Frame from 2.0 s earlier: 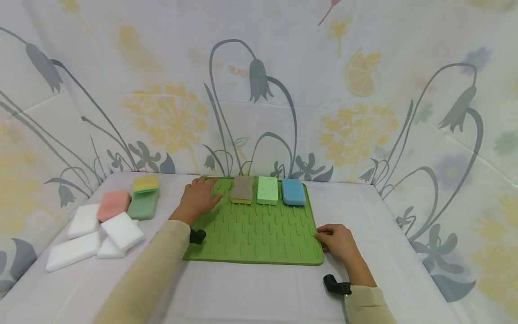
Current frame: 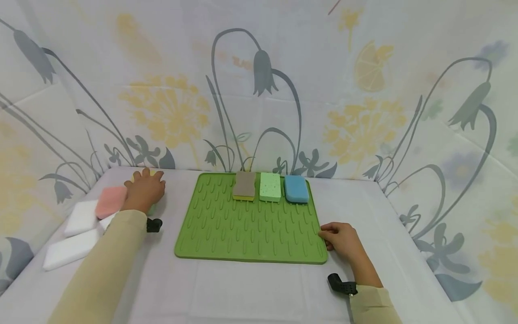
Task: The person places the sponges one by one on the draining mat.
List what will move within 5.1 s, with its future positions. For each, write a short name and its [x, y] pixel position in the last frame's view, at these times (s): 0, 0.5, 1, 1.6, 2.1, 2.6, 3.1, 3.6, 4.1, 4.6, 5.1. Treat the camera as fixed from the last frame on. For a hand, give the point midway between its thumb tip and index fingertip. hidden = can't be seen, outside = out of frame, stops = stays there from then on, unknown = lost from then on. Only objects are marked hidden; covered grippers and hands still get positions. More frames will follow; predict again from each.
yellow sponge: [146, 178] [148, 176] [146, 175] [151, 173] [161, 171] [174, 172] [185, 175] [195, 177] [205, 178] [212, 180] [217, 181]
left hand: [166, 177] [163, 181] [162, 181] [168, 179] [176, 180] [186, 183] [196, 187] [205, 189] [214, 191] [222, 192] [227, 193]

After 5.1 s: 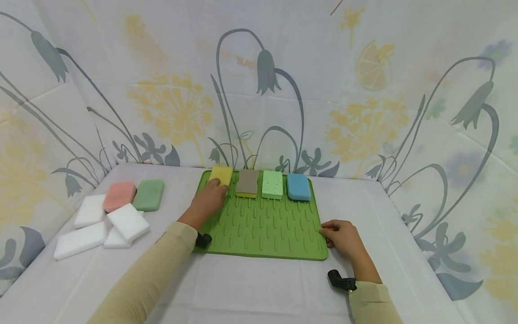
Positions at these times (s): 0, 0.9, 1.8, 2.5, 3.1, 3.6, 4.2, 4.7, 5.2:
left hand: [230, 190] [235, 192] [237, 193] [235, 193] [238, 193] [239, 193] [235, 193] [220, 192] [202, 191]

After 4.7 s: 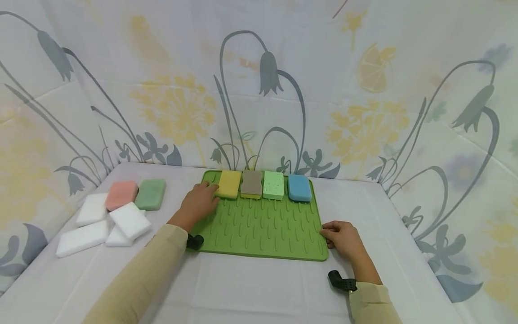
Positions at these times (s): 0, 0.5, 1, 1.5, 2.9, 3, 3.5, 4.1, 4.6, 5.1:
white sponge: [130, 221] [130, 221] [130, 221] [130, 221] [129, 215] [130, 214] [135, 206] [149, 196] [167, 191] [179, 188]
left hand: [221, 192] [203, 191] [184, 194] [168, 202] [151, 220] [152, 220] [157, 212] [169, 202] [182, 200] [191, 197]

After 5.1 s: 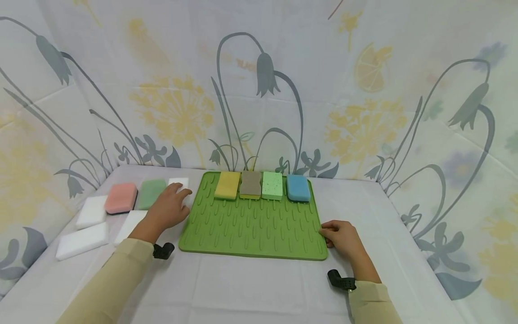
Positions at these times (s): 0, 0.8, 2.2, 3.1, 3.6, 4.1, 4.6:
white sponge: [178, 190] [194, 185] [206, 185] stops
left hand: [190, 198] [206, 191] [215, 193] [210, 187] [198, 188] [189, 189] [179, 188]

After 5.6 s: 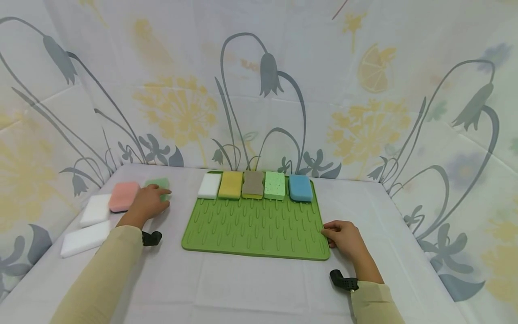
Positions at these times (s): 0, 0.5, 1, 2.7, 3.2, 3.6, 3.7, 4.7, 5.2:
sage green sponge: [156, 189] [159, 188] [165, 186] [190, 191] [203, 194] [214, 196] [215, 196] [247, 200] [262, 204]
left hand: [172, 196] [172, 195] [176, 193] [202, 203] [215, 208] [227, 209] [228, 209] [261, 215] [274, 218]

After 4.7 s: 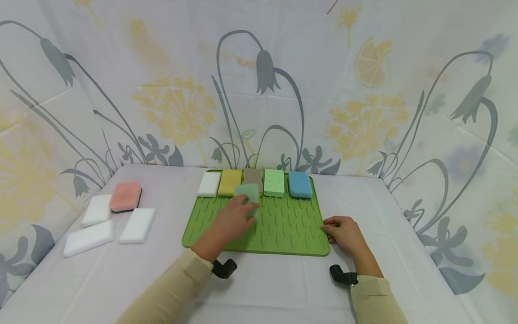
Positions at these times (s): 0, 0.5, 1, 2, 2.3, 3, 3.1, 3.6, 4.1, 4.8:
sage green sponge: [246, 197] [260, 201] [273, 205] [300, 213] [303, 215] [307, 217] stops
left hand: [260, 211] [274, 215] [288, 219] [315, 227] [319, 229] [322, 230] [322, 230] [309, 230] [289, 226] [265, 217]

